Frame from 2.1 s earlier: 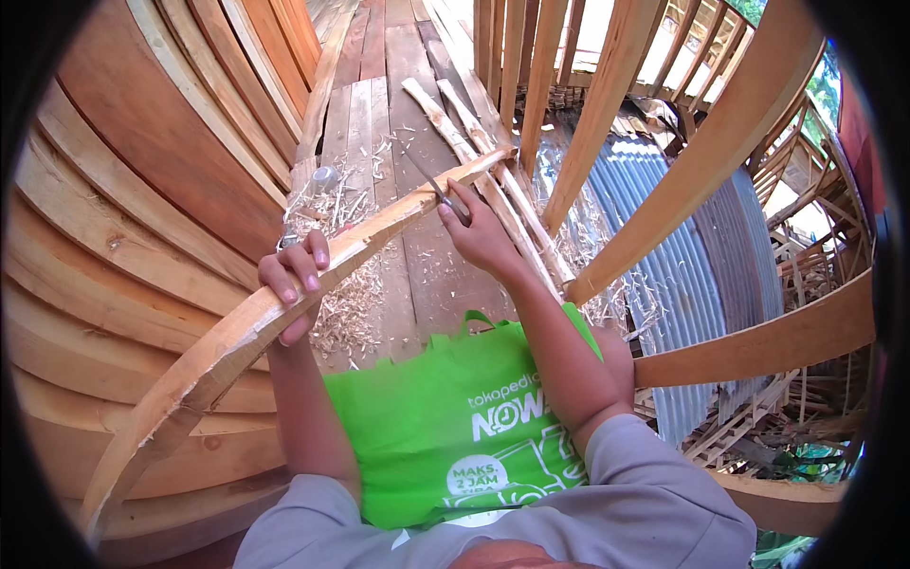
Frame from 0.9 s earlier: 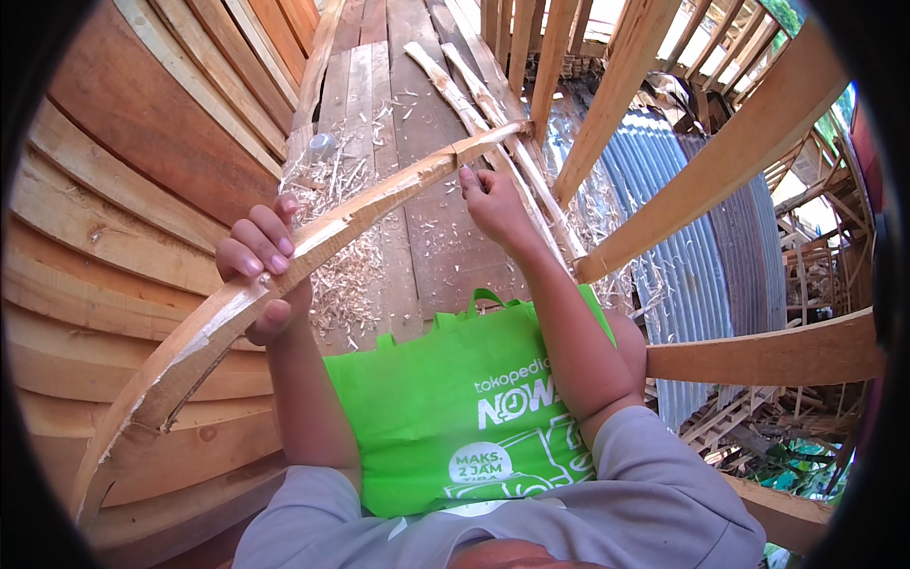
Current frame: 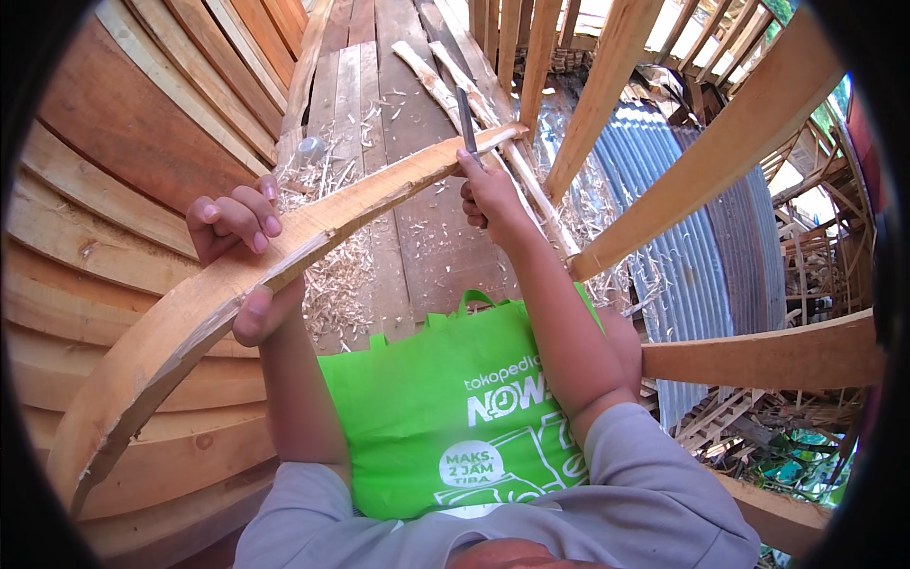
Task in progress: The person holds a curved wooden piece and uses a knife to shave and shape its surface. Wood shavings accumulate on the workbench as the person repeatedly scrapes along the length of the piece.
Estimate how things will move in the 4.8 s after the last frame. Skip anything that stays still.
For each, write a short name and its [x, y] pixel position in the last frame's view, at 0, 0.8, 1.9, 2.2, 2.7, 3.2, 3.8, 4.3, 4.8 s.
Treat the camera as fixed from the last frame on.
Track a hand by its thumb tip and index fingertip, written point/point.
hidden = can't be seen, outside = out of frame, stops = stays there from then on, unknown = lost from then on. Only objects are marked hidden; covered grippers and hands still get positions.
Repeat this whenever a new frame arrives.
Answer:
curved wooden piece: [287, 248] [303, 242] [330, 289] [340, 289] [346, 297] [346, 298] [368, 251] [335, 286] [280, 367]
knife: [468, 134] [462, 141] [446, 148] [442, 145] [441, 158] [438, 161] [438, 161] [437, 155] [439, 175]
left hand: [257, 297]/[210, 209] [236, 249]/[204, 251] [466, 388]/[463, 349] [463, 355]/[456, 335] [252, 563]/outside [255, 568]/outside [284, 323]/[329, 376] [532, 436]/[521, 405] [515, 340]/[488, 316]
right hand: [461, 152]/[453, 179] [476, 160]/[481, 196] [414, 170]/[436, 195] [411, 170]/[428, 193] [410, 183]/[423, 201] [409, 186]/[424, 205] [409, 187]/[420, 204] [404, 181]/[417, 201] [404, 202]/[409, 214]

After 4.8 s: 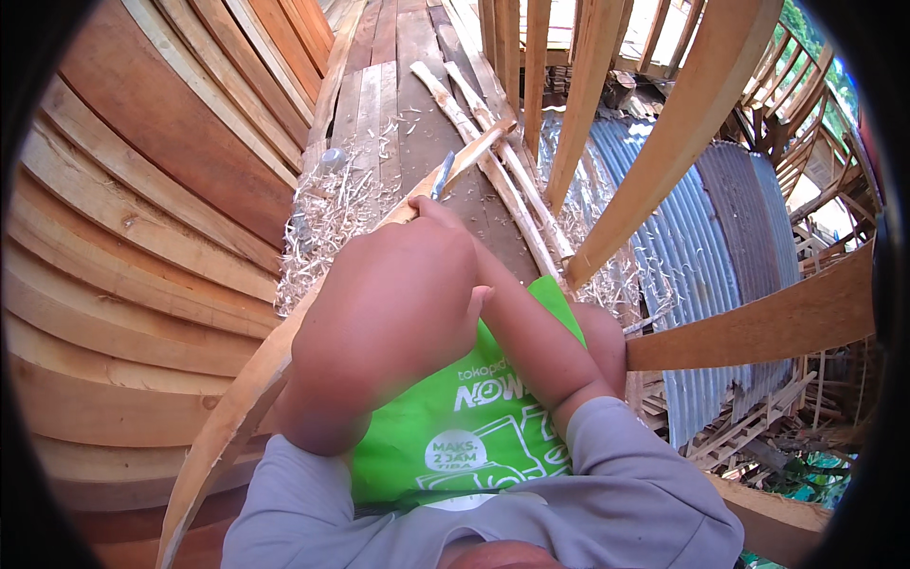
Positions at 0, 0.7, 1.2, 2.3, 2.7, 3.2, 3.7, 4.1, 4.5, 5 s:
curved wooden piece: [289, 341] [321, 302] [333, 299] [325, 304] [266, 245] [264, 206] [265, 214] [270, 214] [278, 193] [278, 199]
knife: [441, 179] [437, 183] [455, 182] [447, 181] [434, 150] [461, 143] [454, 143] [451, 146] [462, 142] [479, 139]
left hand: [475, 300]/[453, 279] [405, 358]/[402, 337] [459, 351]/[441, 358] [355, 355]/[310, 325] [235, 288]/[217, 256] [195, 248]/[203, 217] [293, 198]/[278, 181] [306, 191]/[282, 192] [306, 175]/[282, 176] [314, 183]/[284, 175]
right hand: [409, 202]/[414, 214] [409, 202]/[419, 216] [419, 200]/[431, 215] [416, 198]/[426, 212] [408, 167]/[410, 198] [433, 159]/[420, 188] [460, 162]/[450, 190] [470, 169]/[473, 200] [467, 159]/[461, 185] [482, 157]/[471, 182]

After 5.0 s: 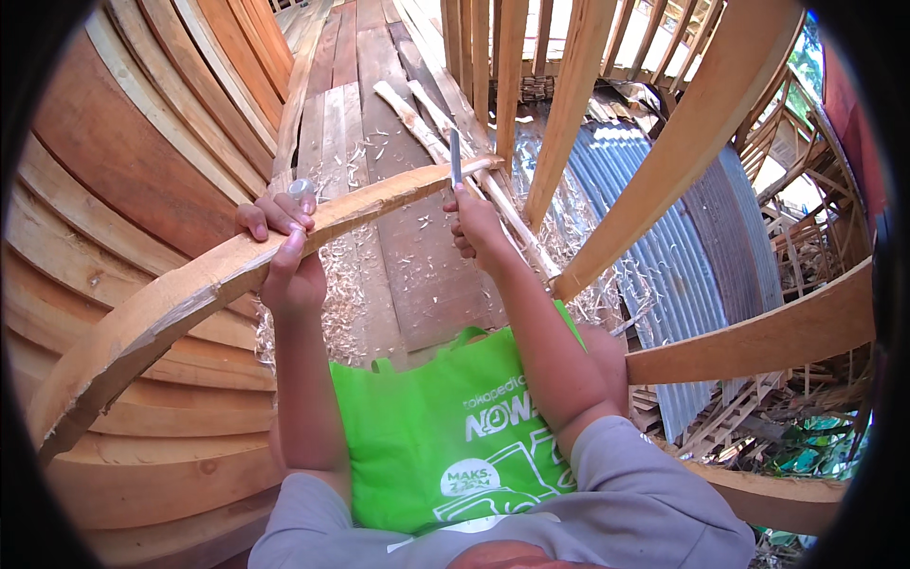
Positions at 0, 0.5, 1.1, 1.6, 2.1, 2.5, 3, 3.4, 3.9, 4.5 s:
curved wooden piece: [256, 256] [231, 289] [161, 278] [243, 275] [251, 266] [294, 256] [278, 265] [288, 254] [277, 254] [280, 252]
knife: [456, 164] [460, 185] [472, 200] [476, 201] [478, 185] [480, 175] [479, 198] [470, 190] [479, 192] [472, 188]
left hand: [294, 235]/[260, 228] [236, 297]/[204, 256] [257, 247]/[235, 232] [284, 244]/[266, 237] [258, 239]/[271, 247] [245, 240]/[267, 246] [309, 224]/[269, 224] [303, 253]/[250, 225] [305, 217]/[274, 215] [320, 227]/[283, 227]
right hand: [462, 183]/[451, 210] [469, 203]/[487, 234] [485, 212]/[493, 243] [479, 222]/[478, 258] [472, 205]/[463, 244] [464, 196]/[463, 230] [483, 217]/[479, 250] [479, 209]/[479, 245] [486, 210]/[482, 245] [474, 205]/[484, 241]

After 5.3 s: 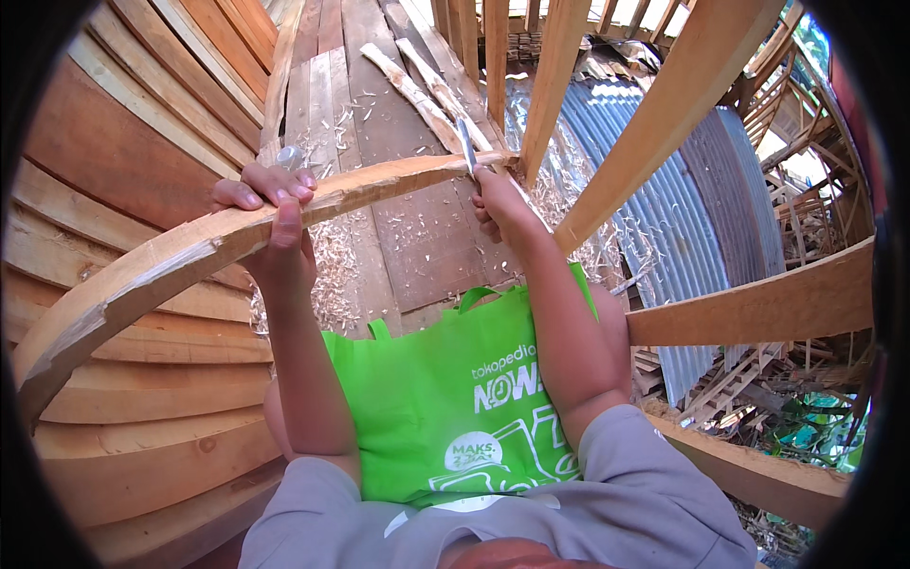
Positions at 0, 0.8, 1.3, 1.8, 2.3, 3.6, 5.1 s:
curved wooden piece: [253, 230] [159, 254] [124, 220] [150, 231] [234, 243] [243, 242] [274, 223]
knife: [469, 154] [449, 160] [470, 141] [455, 149] [460, 157] [460, 160] [477, 155]
left hand: [297, 202]/[252, 203] [292, 193]/[262, 195] [286, 153]/[270, 162] [303, 181]/[274, 181] [304, 205]/[262, 207] [303, 208]/[266, 211] [297, 210]/[258, 213]
right hand: [468, 164]/[479, 201] [456, 168]/[457, 204] [471, 154]/[469, 192] [468, 168]/[470, 200] [469, 173]/[481, 211] [471, 172]/[480, 211] [481, 163]/[492, 197]

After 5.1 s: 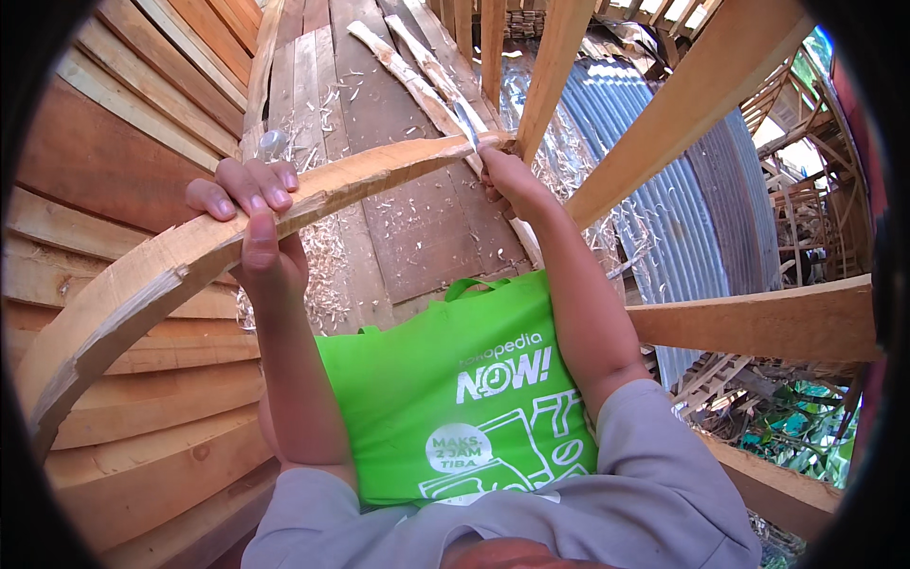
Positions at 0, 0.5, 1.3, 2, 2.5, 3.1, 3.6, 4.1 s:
curved wooden piece: [245, 228] [236, 238] [232, 241] [230, 244] [216, 253] [213, 248] [227, 242] [236, 240]
knife: [471, 137] [442, 136] [456, 135] [458, 135] [466, 138] [470, 139] [440, 135] [469, 137]
left hand: [269, 212]/[227, 217] [273, 231]/[224, 223] [269, 223]/[228, 224] [274, 217]/[228, 218] [274, 219]/[230, 220] [281, 207]/[234, 211] [273, 217]/[230, 216] [269, 219]/[230, 221]
right hand: [475, 146]/[487, 181] [468, 150]/[484, 183] [477, 147]/[485, 184] [481, 145]/[491, 178] [481, 148]/[488, 177] [488, 149]/[494, 178] [462, 150]/[467, 173] [469, 149]/[476, 175]

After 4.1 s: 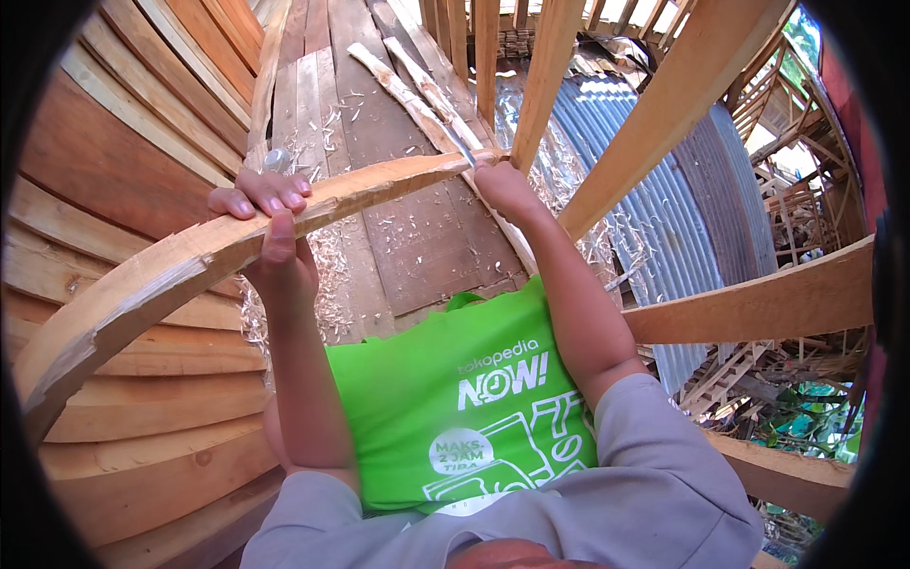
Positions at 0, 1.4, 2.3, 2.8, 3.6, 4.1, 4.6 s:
curved wooden piece: [253, 232] [225, 242] [215, 250] [238, 234] [225, 241] [226, 238] [209, 246]
knife: [465, 151] [439, 168] [406, 161] [405, 157] [450, 147] [410, 158] [457, 126]
left hand: [284, 213]/[247, 215] [292, 214]/[245, 207] [251, 205]/[204, 220] [304, 189]/[265, 193] [309, 192]/[268, 197] [310, 188]/[269, 196] [322, 187]/[278, 190]
right hand: [466, 162]/[473, 186] [441, 179]/[458, 193] [446, 167]/[446, 200] [446, 163]/[448, 196] [472, 148]/[474, 186] [450, 158]/[458, 188] [490, 136]/[493, 165]

